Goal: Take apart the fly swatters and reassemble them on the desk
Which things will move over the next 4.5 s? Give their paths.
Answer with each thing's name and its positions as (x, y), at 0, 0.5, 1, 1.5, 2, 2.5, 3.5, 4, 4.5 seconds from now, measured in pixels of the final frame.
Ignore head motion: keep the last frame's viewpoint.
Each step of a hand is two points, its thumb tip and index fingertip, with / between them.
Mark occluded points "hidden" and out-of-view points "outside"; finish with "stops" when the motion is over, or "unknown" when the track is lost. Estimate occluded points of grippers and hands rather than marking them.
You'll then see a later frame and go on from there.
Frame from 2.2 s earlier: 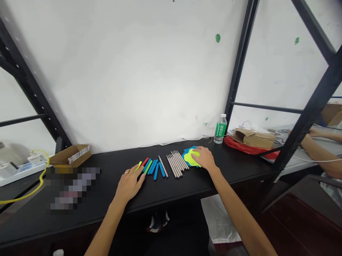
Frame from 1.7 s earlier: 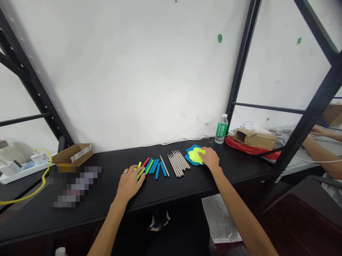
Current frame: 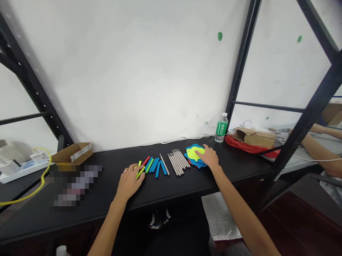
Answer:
yellow swatter handle: (139, 164) (139, 164) (139, 164) (136, 165) (133, 167) (134, 168) hidden hidden hidden
metal swatter rod: (164, 164) (164, 164) (164, 164) (164, 164) (163, 160) (164, 159) (162, 156) stops
left hand: (143, 172)/(143, 167) (142, 173)/(143, 166) (144, 172)/(145, 168) (160, 179)/(161, 163) (160, 175)/(159, 160) (163, 172)/(161, 161) (143, 165)/(143, 162) (146, 165)/(148, 161) (149, 166)/(148, 160)
right hand: (197, 151)/(204, 145) (198, 149)/(202, 144) (199, 148)/(201, 145) (169, 177)/(167, 161) (161, 168)/(162, 161) (164, 166)/(166, 157) (161, 172)/(159, 165) stops

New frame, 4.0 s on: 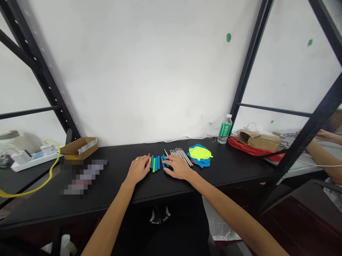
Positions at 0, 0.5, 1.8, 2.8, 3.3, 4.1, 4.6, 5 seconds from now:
left hand: (150, 162)/(151, 158) (153, 162)/(152, 157) (161, 172)/(160, 160) (161, 171)/(160, 161) (161, 170)/(160, 162) (135, 159)/(136, 164) (141, 163)/(139, 165) (142, 162)/(139, 165)
right hand: (165, 168)/(163, 162) (165, 169)/(162, 162) (168, 160)/(166, 156) (170, 160)/(170, 160) (171, 162)/(172, 157) (173, 158)/(171, 158) (170, 161)/(171, 162) (171, 161)/(172, 162)

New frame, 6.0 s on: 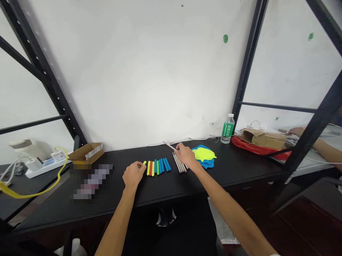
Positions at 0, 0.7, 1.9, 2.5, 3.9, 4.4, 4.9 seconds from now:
metal swatter rod: (172, 147) (182, 163) (179, 164) (178, 144) (173, 148) (170, 144) (171, 146)
left hand: (143, 166)/(142, 167) (143, 166)/(142, 167) (144, 166)/(142, 166) (143, 161)/(144, 156) (142, 163)/(147, 159) (148, 163)/(150, 159) (150, 162)/(150, 160)
right hand: (176, 151)/(177, 150) (178, 148)/(180, 157) (177, 157)/(182, 169) (174, 141)/(172, 140) (168, 153)/(162, 152) (167, 154)/(171, 140) (169, 150)/(168, 153)

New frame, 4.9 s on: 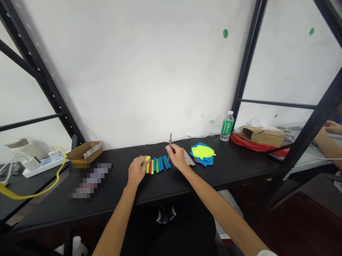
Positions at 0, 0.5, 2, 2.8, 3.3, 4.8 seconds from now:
metal swatter rod: (170, 144) (166, 150) (162, 151) (161, 152) (161, 152) (160, 157)
right hand: (168, 147)/(167, 151) (171, 145)/(168, 148) (172, 145)/(169, 145) (170, 146)/(168, 148) (169, 147)/(168, 151) (167, 149)/(172, 159)

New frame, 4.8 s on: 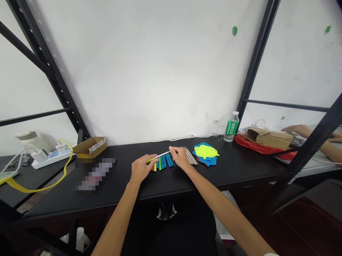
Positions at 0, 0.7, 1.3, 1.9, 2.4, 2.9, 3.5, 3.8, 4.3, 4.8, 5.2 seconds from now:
yellow swatter head: (206, 151) (206, 151) (206, 151) (206, 151) (206, 151) (206, 151) (201, 150) (203, 149) (196, 126) (196, 131) (187, 140)
right hand: (171, 147)/(175, 157) (171, 148)/(174, 158) (170, 148)/(175, 158) (170, 148)/(175, 158) (170, 148)/(175, 157) (177, 146)/(179, 150) (200, 158)/(202, 144) (207, 147)/(208, 146) (199, 131)/(201, 132) (194, 134)/(196, 138) (187, 142)/(187, 139)

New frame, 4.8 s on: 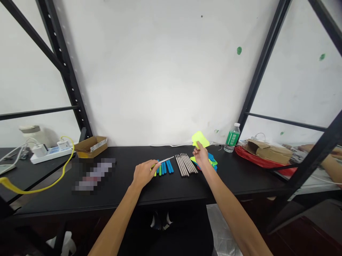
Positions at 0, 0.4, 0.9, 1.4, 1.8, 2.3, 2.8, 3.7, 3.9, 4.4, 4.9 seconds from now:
yellow swatter handle: hidden hidden (153, 166) (153, 167) (153, 167) (153, 167) (152, 165) (144, 167) (144, 167) (157, 159) (156, 161)
metal swatter rod: (166, 159) (166, 159) (166, 160) (166, 159) (165, 159) (165, 159) (164, 159) (163, 161) (162, 161) (172, 154) (171, 156)
yellow swatter head: (200, 139) (191, 147) (184, 150) (184, 151) (184, 149) (184, 150) (182, 151) (180, 155) (180, 155) (190, 149) (189, 149)
left hand: (160, 164)/(159, 164) (159, 164)/(159, 164) (159, 164)/(159, 164) (159, 164)/(158, 164) (159, 163)/(159, 164) (159, 163)/(158, 163) (157, 163)/(157, 162) (155, 163)/(157, 162) (154, 163)/(156, 162) (154, 160)/(154, 159) (149, 158)/(148, 171)
right hand: (197, 142)/(198, 145) (190, 149)/(189, 147) (184, 153)/(185, 149) (185, 152)/(185, 149) (185, 152)/(186, 147) (185, 153)/(185, 148) (184, 153)/(183, 150) (181, 157)/(179, 157) (180, 159)/(179, 158) (192, 148)/(193, 145) (193, 148)/(192, 147)

